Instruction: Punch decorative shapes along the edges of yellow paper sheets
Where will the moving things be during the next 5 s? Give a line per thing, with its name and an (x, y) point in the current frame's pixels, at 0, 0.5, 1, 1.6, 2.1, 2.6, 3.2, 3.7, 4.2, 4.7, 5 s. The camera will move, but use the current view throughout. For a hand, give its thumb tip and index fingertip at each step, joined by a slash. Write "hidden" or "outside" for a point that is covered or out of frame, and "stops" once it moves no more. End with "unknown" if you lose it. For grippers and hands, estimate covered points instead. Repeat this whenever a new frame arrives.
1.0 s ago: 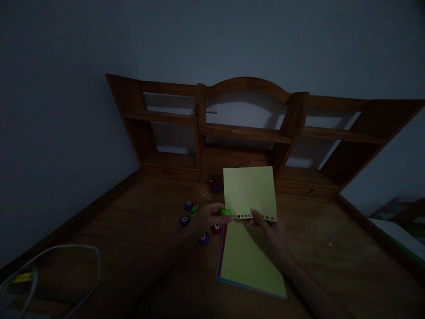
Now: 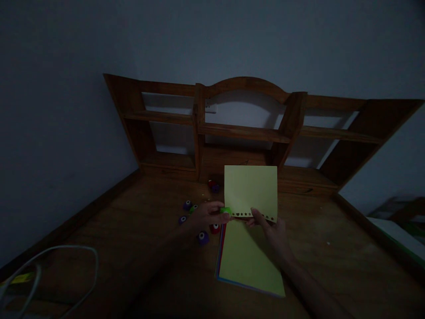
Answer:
yellow paper sheet with punched edge: (251, 191) (257, 189) (258, 189) (260, 189) (260, 188) (262, 187) (262, 187) (260, 188) stops
green craft punch: (225, 211) (222, 207) (212, 194) (193, 187) hidden hidden hidden hidden hidden hidden hidden
red craft punch: (211, 183) (211, 183) (211, 183) (211, 183) (211, 183) (211, 183) (210, 182) (202, 179) (205, 189) (208, 196) (212, 197)
left hand: (230, 216)/(231, 212) (225, 209)/(227, 206) (214, 194)/(215, 193) (200, 187)/(197, 184) (202, 200)/(200, 200) (205, 191)/(209, 180) (212, 185)/(213, 182) (202, 185)/(206, 182) (208, 194)/(208, 185) (206, 187)/(212, 190) (212, 193)/(215, 185)
right hand: (255, 210)/(252, 224) (260, 208)/(256, 221) (261, 208)/(257, 220) (262, 208)/(258, 219) (262, 208)/(258, 218) (264, 206)/(260, 217) (267, 205)/(260, 217) (263, 207)/(258, 218) stops

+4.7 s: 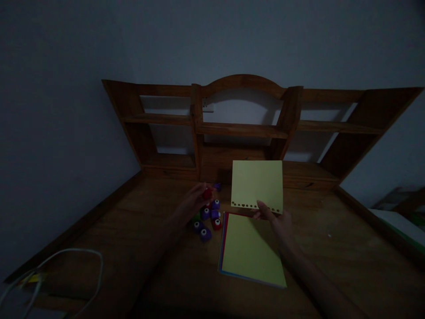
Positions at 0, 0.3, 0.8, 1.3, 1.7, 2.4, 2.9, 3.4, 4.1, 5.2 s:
yellow paper sheet with punched edge: (257, 184) (257, 184) (257, 184) (257, 184) (255, 185) (253, 187) (252, 190) (250, 192) (249, 193) (245, 191)
red craft punch: (208, 194) (212, 195) (220, 203) (223, 202) (223, 202) (222, 202) (222, 204) (221, 203) hidden hidden
left hand: (206, 185)/(212, 188) (212, 191)/(215, 183) (222, 205)/(225, 196) (222, 203)/(225, 197) (221, 200)/(223, 198) stops
right hand: (261, 203)/(257, 213) (261, 203)/(257, 214) (261, 203)/(258, 217) (261, 204)/(258, 217) (260, 205)/(258, 219) (258, 205)/(257, 221) (257, 206)/(255, 221) (256, 207)/(252, 219) (254, 207)/(250, 218) (251, 209)/(249, 223)

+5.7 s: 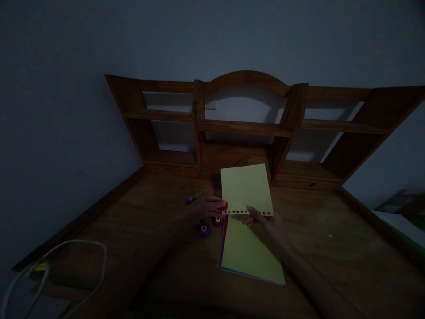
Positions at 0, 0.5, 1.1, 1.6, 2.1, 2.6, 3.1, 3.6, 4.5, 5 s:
yellow paper sheet with punched edge: (246, 190) (246, 189) (248, 188) (252, 187) (256, 185) (258, 184) (259, 184) (258, 185) (265, 182) (263, 183)
red craft punch: (223, 206) (223, 206) (223, 204) (225, 202) (212, 190) (202, 190) (203, 194) (207, 195) stops
purple craft punch: (218, 184) (218, 184) (218, 184) (218, 184) (218, 184) (218, 184) (218, 184) (218, 184) (220, 183) (209, 176)
left hand: (219, 205)/(222, 201) (226, 207)/(229, 205) (227, 207)/(228, 204) (228, 203)/(231, 200) (216, 190)/(218, 186) (210, 191)/(208, 187) (213, 195)/(210, 196) (207, 189)/(207, 194) (223, 186)/(220, 185) (215, 177)/(218, 177)
right hand: (252, 207)/(249, 222) (251, 208)/(249, 222) (252, 207)/(249, 222) (255, 205)/(253, 219) (259, 204)/(258, 217) (261, 203)/(260, 215) (262, 203)/(260, 216) (261, 203)/(260, 215) (268, 201)/(263, 208) (263, 201)/(259, 207)

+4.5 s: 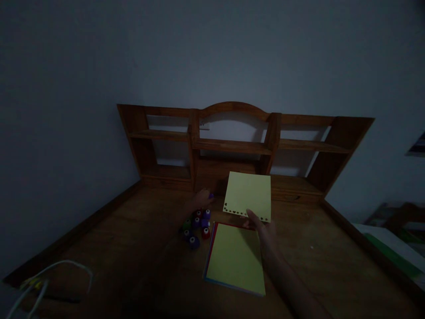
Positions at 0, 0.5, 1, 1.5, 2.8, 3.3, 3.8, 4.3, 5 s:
yellow paper sheet with punched edge: (248, 195) (248, 196) (241, 199) (239, 196) (245, 198) (247, 197) (247, 198) (244, 199) (240, 202)
purple craft punch: (211, 196) (198, 189) (197, 203) (203, 213) (212, 206) (215, 213) stops
left hand: (215, 199)/(211, 198) (205, 190)/(209, 191) (210, 203)/(212, 208) (217, 216)/(217, 219) (214, 205)/(219, 204) (219, 216)/(221, 209) (218, 218)/(221, 209) (218, 220)/(220, 211) unknown
right hand: (251, 212)/(247, 219) (247, 212)/(245, 219) (239, 217)/(241, 227) (238, 217)/(239, 225) (239, 217)/(239, 229) (240, 218)/(240, 229) (240, 218)/(240, 229) (237, 220)/(238, 232) (236, 223)/(235, 237)

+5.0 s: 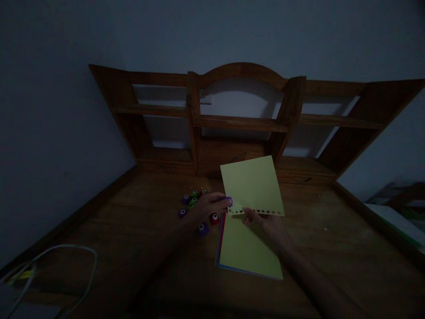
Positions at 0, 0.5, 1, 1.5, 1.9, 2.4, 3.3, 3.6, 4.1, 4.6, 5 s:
purple craft punch: (227, 202) (226, 203) (226, 203) (227, 202) (224, 197) (221, 193) (224, 197) (224, 197) (225, 200) stops

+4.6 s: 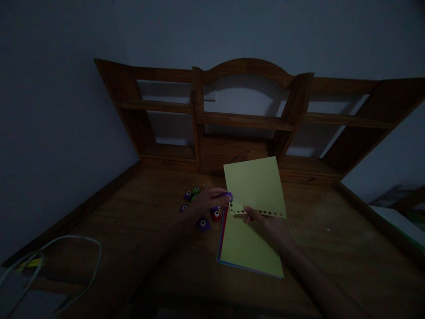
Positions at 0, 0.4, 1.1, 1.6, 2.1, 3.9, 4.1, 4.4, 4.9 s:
yellow paper sheet with punched edge: (254, 187) (254, 187) (253, 188) (253, 191) (254, 192) (260, 187) (258, 187) (248, 183) (245, 183)
purple craft punch: (228, 198) (228, 199) (227, 199) (227, 200) (228, 201) hidden hidden (219, 203) (220, 207)
right hand: (249, 207)/(249, 222) (249, 208)/(248, 223) (248, 208)/(248, 224) (248, 209)/(248, 226) (247, 208)/(248, 226) (251, 205)/(252, 221) (250, 206)/(251, 222) (251, 203)/(253, 215) (258, 199)/(259, 210)

